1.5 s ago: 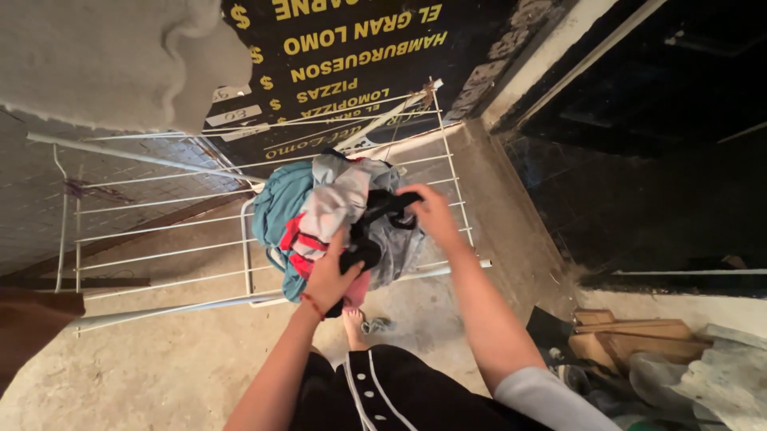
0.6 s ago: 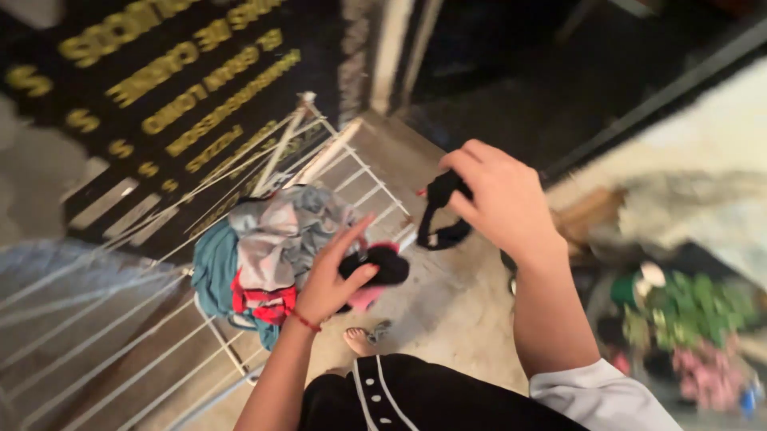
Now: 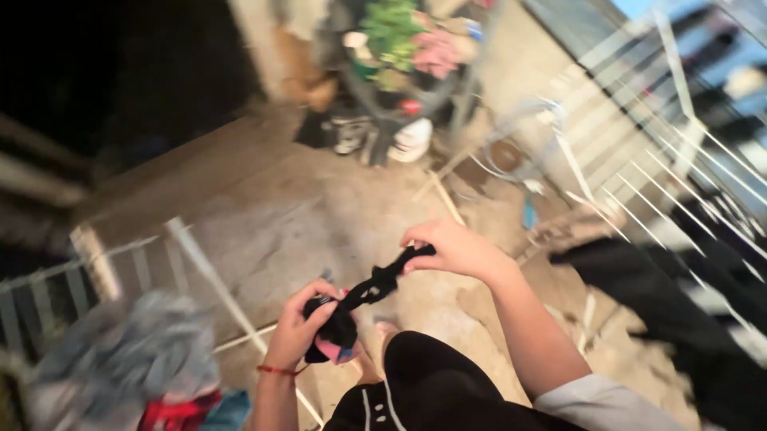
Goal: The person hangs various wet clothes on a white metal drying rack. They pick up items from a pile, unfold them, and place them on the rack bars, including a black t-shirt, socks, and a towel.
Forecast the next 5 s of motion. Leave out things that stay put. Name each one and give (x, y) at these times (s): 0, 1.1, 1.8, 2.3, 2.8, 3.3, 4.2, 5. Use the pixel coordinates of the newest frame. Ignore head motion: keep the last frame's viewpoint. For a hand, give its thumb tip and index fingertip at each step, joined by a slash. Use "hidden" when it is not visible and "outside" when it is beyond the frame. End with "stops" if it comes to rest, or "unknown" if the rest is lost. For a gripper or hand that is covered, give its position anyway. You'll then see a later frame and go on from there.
black thong underwear: (383, 279) outside outside outside (704, 127) (674, 121) (668, 122) (655, 131)
pink sock: (337, 351) (623, 224) (608, 149) (645, 148) (647, 166) (617, 188) (632, 168) (653, 130)
black sock: (332, 324) (630, 206) (612, 139) (664, 144) (636, 162) (609, 175) (641, 154) (653, 109)
left hand: (336, 300)/(340, 299) (634, 192)/(632, 195) (618, 124)/(615, 131) (690, 140)/(668, 119) (663, 139)/(655, 121) (636, 163)/(629, 146) (650, 149)/(644, 148) (654, 97)/(652, 96)
right hand: (402, 272)/(403, 249) outside outside outside outside/(765, 117) (730, 95)/(725, 96) (687, 118)/(686, 118) (680, 140)/(693, 128)

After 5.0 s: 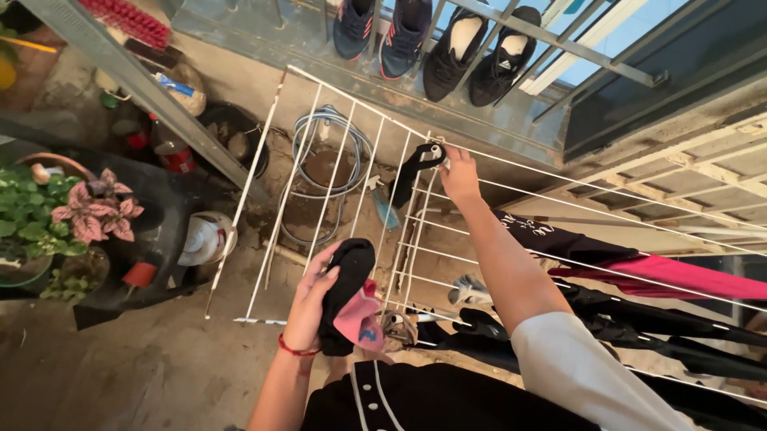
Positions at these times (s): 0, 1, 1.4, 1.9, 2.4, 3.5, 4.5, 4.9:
pink sock: (360, 321) (455, 399) outside (473, 303) (435, 262) hidden hidden (424, 284)
black sock: (348, 278) (425, 378) (446, 390) (432, 287) (432, 281) hidden outside (602, 385)
left hand: (336, 269)/(343, 244) (426, 386)/(418, 330) (434, 404)/(431, 378) (430, 296)/(415, 297) (424, 293)/(413, 290) unknown
right hand: (442, 167)/(447, 147) (492, 389)/(489, 374) (545, 426)/(514, 424) (494, 291)/(478, 288) (448, 261)/(447, 253) unknown

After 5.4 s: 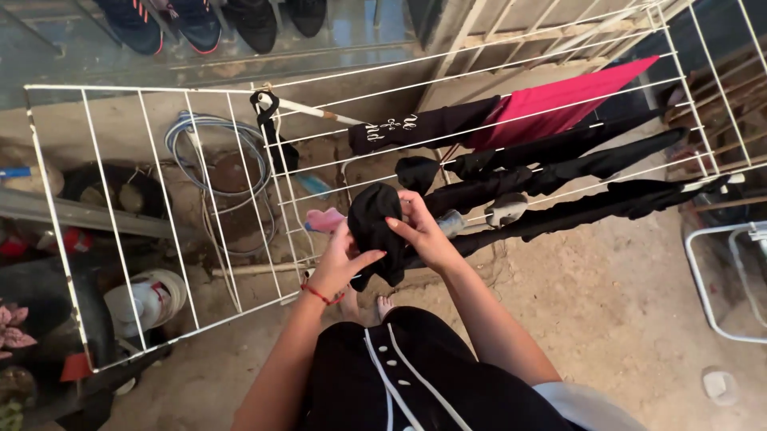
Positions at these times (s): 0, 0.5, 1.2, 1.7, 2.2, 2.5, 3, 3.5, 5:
black sock: (376, 230) (399, 241) (375, 178) (373, 184) (362, 188) (358, 200) stops
left hand: (384, 253)/(367, 218) (398, 279)/(378, 217) (369, 212)/(373, 193) (370, 208)/(369, 189) (339, 214)/(333, 193) (281, 359)/(278, 352) outside outside outside
right hand: (391, 218)/(393, 198) (415, 232)/(422, 208) (386, 186)/(369, 171) (384, 180)/(381, 171) (373, 196)/(365, 174) (330, 270)/(321, 270) outside outside (394, 409)/(397, 406)

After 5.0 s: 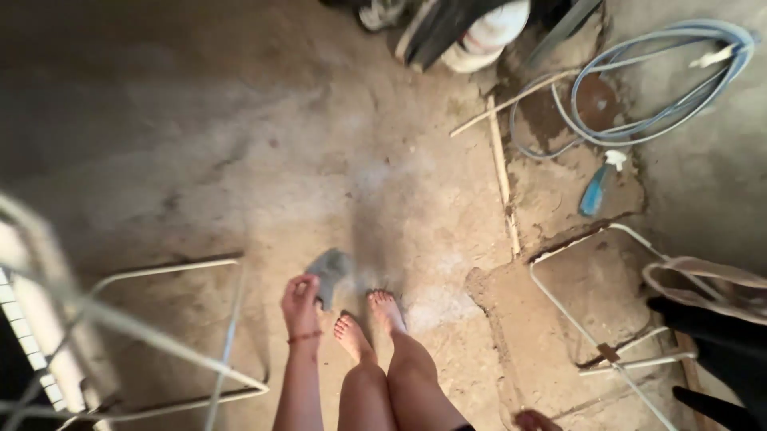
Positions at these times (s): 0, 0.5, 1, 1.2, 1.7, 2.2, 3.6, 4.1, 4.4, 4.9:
gray ankle sock: (327, 273) outside outside outside outside outside outside outside hidden hidden
left hand: (316, 279)/(309, 277) outside outside outside outside outside outside outside outside outside
right hand: (513, 421)/(509, 419) outside outside outside outside outside outside outside outside outside

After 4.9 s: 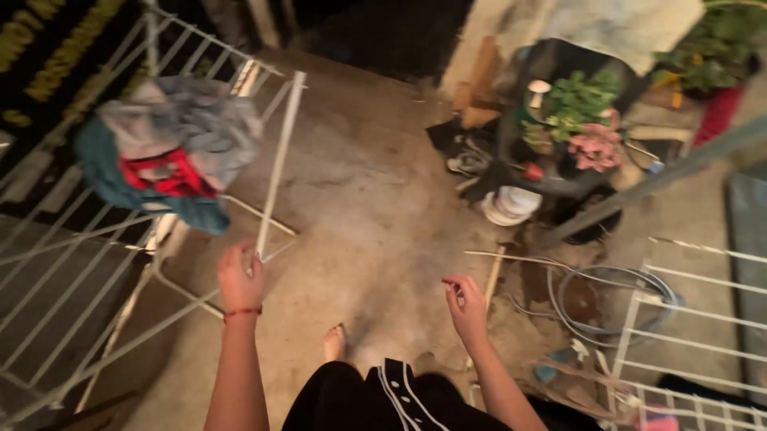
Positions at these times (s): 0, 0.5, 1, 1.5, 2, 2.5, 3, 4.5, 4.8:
gray shorts with navy and red trim: (180, 138) (180, 124) (189, 81) (251, 100) (387, 145) (530, 302) outside outside outside
left hand: (255, 258)/(249, 244) (166, 141)/(119, 133) (264, 104)/(255, 90) (182, 83)/(159, 54) (347, 127)/(361, 113) (585, 322)/(606, 322) (525, 420)/(538, 392) outside outside
right hand: (449, 286)/(445, 282) (354, 186)/(349, 183) (202, 63)/(196, 89) (280, 77)/(275, 85) (414, 141)/(413, 139) (499, 311)/(543, 292) outside unknown

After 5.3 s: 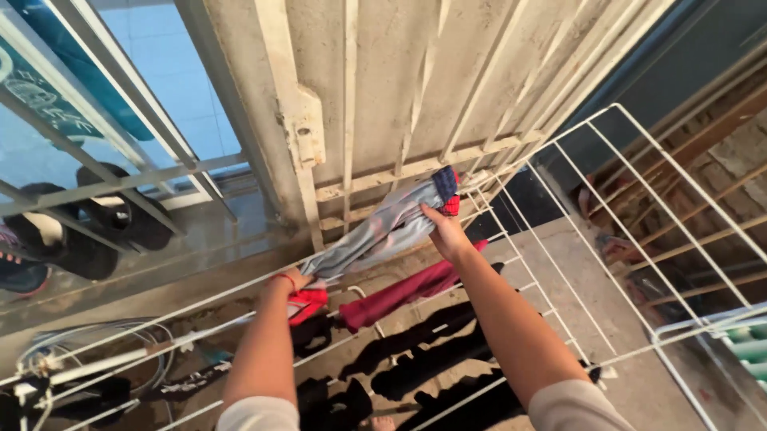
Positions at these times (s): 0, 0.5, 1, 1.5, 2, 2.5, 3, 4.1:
gray shorts with navy and red trim: (378, 237) (362, 251) (365, 241) (375, 216) (366, 246) (365, 264) (365, 264) hidden
left hand: (317, 281)/(300, 279) (338, 265)/(330, 241) (287, 229)/(291, 220) (279, 215)/(287, 211) (316, 247)/(305, 236) (250, 307)/(252, 294) outside unknown
right hand: (417, 207)/(425, 194) (355, 249)/(346, 223) (429, 192)/(424, 180) (448, 144)/(453, 140) (407, 204)/(409, 194) (411, 225)/(411, 216) outside outside

